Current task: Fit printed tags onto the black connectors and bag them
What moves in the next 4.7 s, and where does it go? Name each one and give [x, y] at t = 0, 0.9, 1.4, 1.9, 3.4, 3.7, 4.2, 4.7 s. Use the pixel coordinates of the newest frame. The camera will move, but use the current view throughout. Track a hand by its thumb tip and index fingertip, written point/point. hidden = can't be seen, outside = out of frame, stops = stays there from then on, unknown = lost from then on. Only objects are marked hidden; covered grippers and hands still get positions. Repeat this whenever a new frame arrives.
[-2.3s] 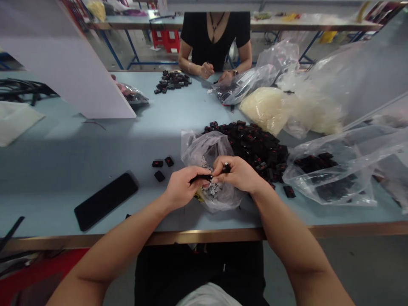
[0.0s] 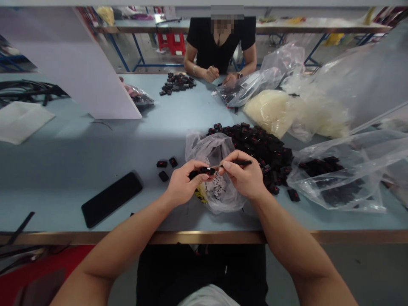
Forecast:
black tweezers: [237, 164] [236, 166] [235, 168] [236, 166] [238, 163] [224, 171] hidden hidden
small black connector: [208, 171] [210, 173] [210, 174] [210, 173] [209, 171] [207, 169] [267, 144] hidden
left hand: [208, 174]/[207, 169] [209, 177]/[210, 171] [209, 178]/[210, 172] [209, 177]/[209, 171] [207, 174]/[208, 169] [209, 173]/[206, 167] [197, 156]/[199, 161] [192, 184]/[192, 164]
right hand: [221, 163]/[223, 165] [219, 166]/[222, 170] [218, 169]/[222, 172] [219, 166]/[221, 169] [221, 162]/[223, 166] [211, 170]/[209, 171] [258, 140]/[260, 137] [214, 169]/[216, 173]

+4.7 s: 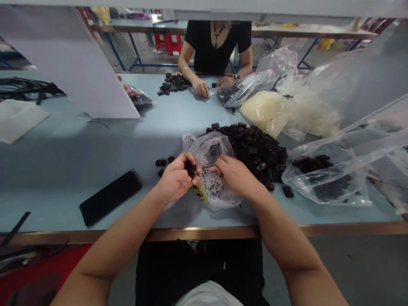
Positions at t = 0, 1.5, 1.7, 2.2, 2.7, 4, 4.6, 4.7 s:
small black connector: [190, 168] [205, 173] [206, 174] [207, 178] [206, 175] [200, 164] [206, 170] [206, 170]
left hand: [191, 181]/[191, 162] [213, 181]/[215, 163] [212, 181]/[215, 163] [211, 183]/[218, 167] [212, 181]/[216, 164] [204, 165]/[205, 155] [209, 174]/[206, 167] [210, 174]/[206, 168]
right hand: [213, 167]/[214, 171] [207, 174]/[214, 175] [208, 175]/[214, 176] [207, 182]/[215, 175] [209, 174]/[215, 177] [215, 175]/[213, 176] [211, 167]/[213, 169] [210, 167]/[213, 169]

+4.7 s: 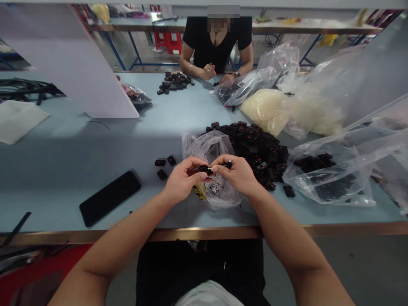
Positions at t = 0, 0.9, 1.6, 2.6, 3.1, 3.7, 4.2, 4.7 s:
black tweezers: [228, 164] [224, 165] [223, 165] [236, 160] [232, 164] [231, 168] stops
right hand: [210, 167]/[212, 169] [207, 173]/[213, 173] [207, 171]/[213, 172] [219, 161]/[220, 162] [215, 167]/[215, 169] [215, 169]/[215, 174] [214, 171]/[215, 177] [215, 170]/[214, 173]

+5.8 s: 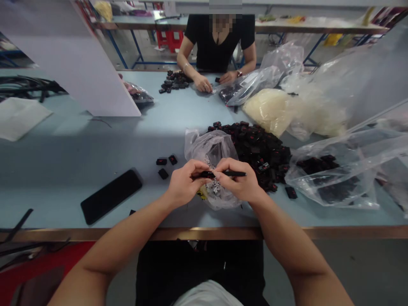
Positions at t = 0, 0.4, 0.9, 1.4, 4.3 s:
left hand: [211, 179]/[207, 170] [211, 178]/[205, 168] [210, 178]/[206, 169] [207, 174]/[203, 165] [182, 167]/[180, 162]
right hand: [215, 173]/[216, 178] [217, 170]/[217, 174] [216, 172]/[217, 176] [211, 171]/[208, 169] unknown

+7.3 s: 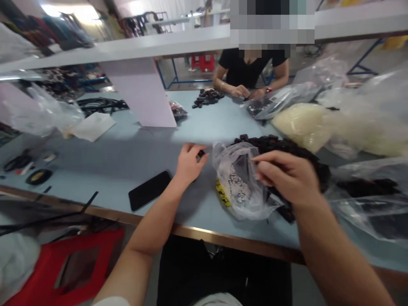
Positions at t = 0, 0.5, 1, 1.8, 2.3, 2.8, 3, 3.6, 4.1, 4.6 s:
small black connector: [200, 155] [219, 167] [224, 166] [225, 165] [226, 166] [230, 171] [232, 174] [234, 176] [235, 180] [229, 170]
left hand: [204, 154]/[205, 149] [225, 166]/[223, 164] [225, 164]/[225, 161] [228, 168]/[225, 158] [230, 169]/[225, 159] [234, 176]/[228, 165] [237, 179]/[230, 168] [239, 183]/[232, 172] [240, 187]/[235, 176] [235, 173]/[225, 163]
right hand: [254, 166]/[250, 166] [248, 165]/[244, 170] [239, 187]/[238, 185] [239, 183]/[239, 184] [240, 183]/[238, 186] [241, 174]/[239, 172] [240, 173]/[239, 173] [236, 177]/[239, 178] [236, 182]/[241, 181] [237, 187]/[236, 188]

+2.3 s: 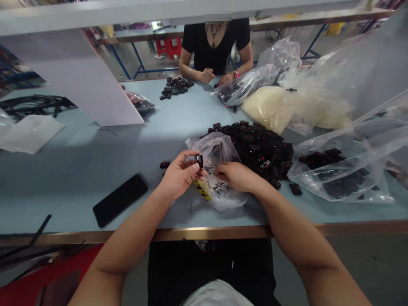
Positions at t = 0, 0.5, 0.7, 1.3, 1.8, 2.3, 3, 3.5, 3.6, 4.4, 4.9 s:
small black connector: [199, 162] [204, 167] [206, 169] [208, 171] [210, 175] [202, 165] [205, 169] [207, 170] [208, 171] [199, 166] [199, 171]
left hand: [202, 165]/[198, 154] [208, 171]/[202, 160] [210, 174]/[204, 163] [213, 178]/[206, 167] [215, 181]/[210, 171] [208, 168]/[199, 159] [210, 174]/[202, 163] [213, 178]/[205, 166] [213, 178]/[206, 167] [207, 172]/[198, 160] [209, 178]/[200, 170]
right hand: [218, 175]/[216, 178] [215, 168]/[214, 166] [214, 167]/[214, 166] [210, 172]/[214, 172] [210, 178]/[217, 174] [216, 179]/[216, 180] [212, 170]/[214, 168] [209, 171]/[214, 173] [209, 172]/[215, 173] [219, 160]/[218, 145] [239, 166]/[220, 147]

